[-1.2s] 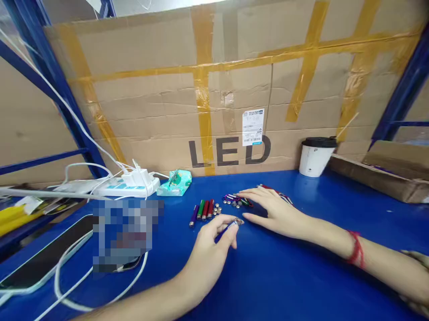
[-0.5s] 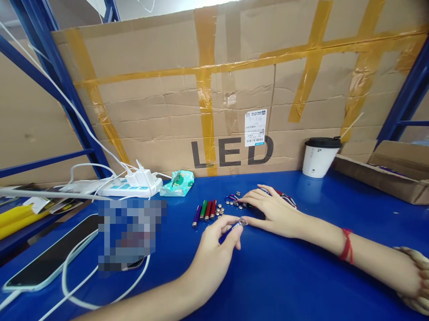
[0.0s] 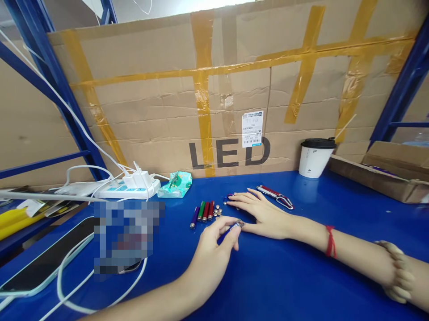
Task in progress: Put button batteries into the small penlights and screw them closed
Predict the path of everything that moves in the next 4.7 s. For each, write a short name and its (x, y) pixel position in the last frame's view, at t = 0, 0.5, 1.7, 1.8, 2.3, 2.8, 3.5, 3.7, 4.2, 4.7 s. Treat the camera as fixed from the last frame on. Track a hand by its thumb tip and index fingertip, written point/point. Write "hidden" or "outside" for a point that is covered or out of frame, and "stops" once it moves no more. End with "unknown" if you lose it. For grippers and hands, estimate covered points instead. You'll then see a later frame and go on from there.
blue penlight: (228, 232) (228, 232) (227, 231) (226, 232) (227, 232) (226, 231) (225, 228) (218, 221) (216, 220) (220, 225)
blue carabiner clip: hidden hidden hidden hidden (234, 209) (234, 210) (236, 213) (237, 214) (239, 217) (239, 226)
left hand: (240, 223)/(244, 225) (241, 222)/(244, 225) (241, 223)/(244, 226) (241, 222)/(244, 226) (241, 222)/(244, 226) (239, 222)/(243, 224) (233, 219)/(238, 223) (227, 212)/(231, 225) (229, 210)/(230, 229) (236, 219)/(230, 230)
right hand: (234, 226)/(226, 204) (235, 226)/(226, 207) (239, 219)/(229, 212) (240, 215)/(230, 213) (241, 212)/(235, 215) (240, 215)/(234, 220) (242, 215)/(236, 218) (248, 206)/(224, 203) (237, 211)/(233, 213) (237, 223)/(229, 221)

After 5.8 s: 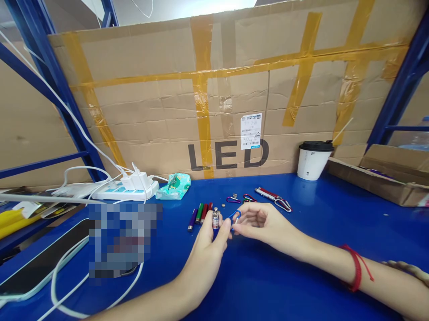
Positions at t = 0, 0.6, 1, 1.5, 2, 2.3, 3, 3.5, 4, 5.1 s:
blue penlight: (215, 225) (217, 226) (220, 229) (222, 231) (234, 238) (232, 237) (226, 231) (226, 231) (228, 235) (260, 194)
blue carabiner clip: (234, 218) (233, 231) (237, 239) (236, 234) (239, 220) (236, 223) (238, 221) (239, 222) (244, 225) (271, 208)
left hand: (232, 216)/(226, 226) (232, 221)/(225, 232) (233, 224)/(228, 238) (236, 224)/(229, 239) (245, 232)/(245, 250) (244, 231)/(243, 247) (238, 226)/(242, 221) (238, 228)/(244, 221) (238, 231)/(229, 217) (234, 236)/(235, 228)
right hand: (232, 232)/(235, 224) (242, 233)/(226, 224) (241, 244)/(235, 239) (239, 234)/(240, 242) (247, 225)/(235, 217) (244, 228)/(233, 219) (240, 227)/(225, 212) (240, 230)/(226, 215) (239, 226)/(227, 226) (266, 192)/(260, 191)

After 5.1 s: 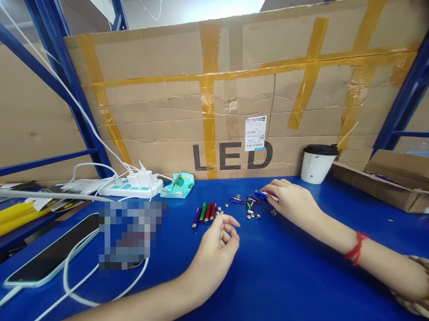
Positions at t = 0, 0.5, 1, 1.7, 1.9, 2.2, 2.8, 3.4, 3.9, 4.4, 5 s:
left hand: (238, 235)/(239, 228) (236, 238)/(238, 231) (236, 240)/(238, 232) (236, 240)/(237, 233) (236, 240)/(238, 233) (237, 241)/(238, 234) (236, 241)/(240, 235) (239, 242)/(245, 237) (236, 239)/(222, 212) stops
right hand: (269, 194)/(263, 193) (261, 206)/(263, 201) (266, 211)/(257, 211) (264, 210)/(260, 212) (264, 210)/(257, 213) (263, 210)/(255, 212) (261, 209)/(257, 210) (256, 202)/(249, 202) (250, 212)/(244, 214) (247, 218)/(240, 219) (247, 218)/(241, 220)

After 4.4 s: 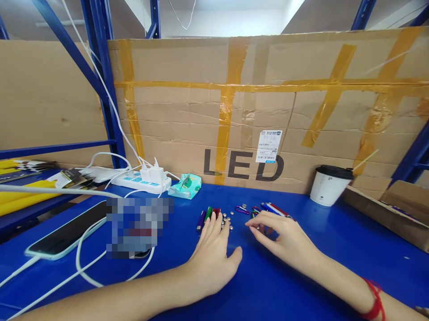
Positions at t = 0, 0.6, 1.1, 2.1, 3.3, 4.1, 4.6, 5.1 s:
red penlight: (219, 213) (219, 213) (219, 213) (227, 223) (232, 224) (239, 233) (240, 235) (235, 231)
left hand: (240, 246)/(228, 217) (239, 243)/(228, 216) (240, 244)/(229, 219) (225, 226)/(231, 225) (234, 230)/(237, 233) (242, 246)/(238, 246) (243, 248)/(240, 246) (240, 241)/(236, 239)
right hand: (253, 228)/(246, 229) (252, 228)/(246, 229) (251, 231)/(243, 231) (248, 242)/(234, 233) (247, 240)/(247, 240) (252, 238)/(250, 233) (252, 238)/(246, 234) (250, 237)/(240, 228)

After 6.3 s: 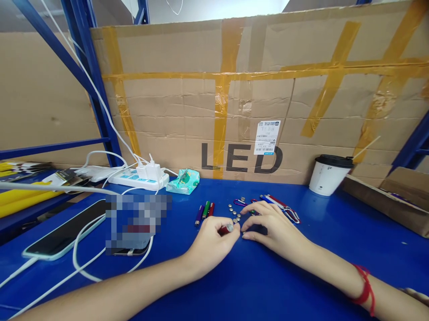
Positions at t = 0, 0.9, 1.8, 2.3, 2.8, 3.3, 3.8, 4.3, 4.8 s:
red penlight: (225, 230) (226, 227) (230, 231) (220, 222) (217, 218) (222, 222) (231, 232) (231, 231) (226, 217)
silver button battery: (242, 233) (246, 217) (236, 227) hidden hidden hidden hidden hidden hidden
silver button battery: hidden hidden hidden hidden hidden (238, 233) (241, 225) (235, 222) hidden
left hand: (242, 224)/(223, 236) (240, 221)/(232, 236) (239, 230)/(233, 237) (232, 217)/(227, 229) (230, 208)/(226, 226) (235, 214)/(229, 231) (242, 229)/(235, 245) (241, 231)/(235, 246) (237, 209)/(230, 227)
right hand: (242, 235)/(242, 234) (250, 216)/(247, 217) (242, 231)/(236, 227) (245, 226)/(235, 219) (239, 232)/(227, 226) (241, 236)/(238, 236) (248, 225)/(242, 225) (246, 230)/(234, 230) (256, 224)/(251, 215)

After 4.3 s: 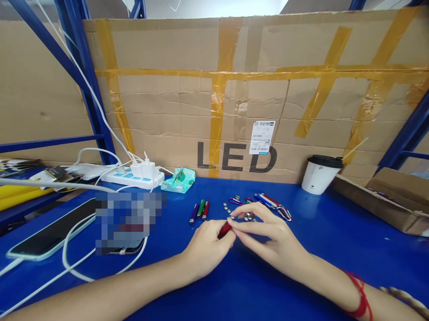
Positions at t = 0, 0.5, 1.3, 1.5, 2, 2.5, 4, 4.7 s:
red penlight: (225, 229) (220, 215) (232, 224) (232, 224) (233, 229) (234, 234) (235, 237) (233, 233)
silver penlight end cap: hidden (247, 218) (243, 217) (243, 219) (244, 227) (243, 231) (246, 235) hidden
left hand: (235, 229)/(229, 244) (231, 207)/(224, 225) (239, 223)/(243, 235) (239, 225)/(240, 238) (241, 230)/(246, 238) (242, 236)/(245, 246) (241, 238)/(242, 242) (238, 233)/(242, 237)
right hand: (239, 228)/(228, 227) (250, 222)/(245, 214) (245, 211)/(239, 211) (243, 219)/(244, 215) (242, 227)/(243, 227) (239, 234)/(244, 236) (249, 229)/(247, 235) (239, 232)/(248, 241)

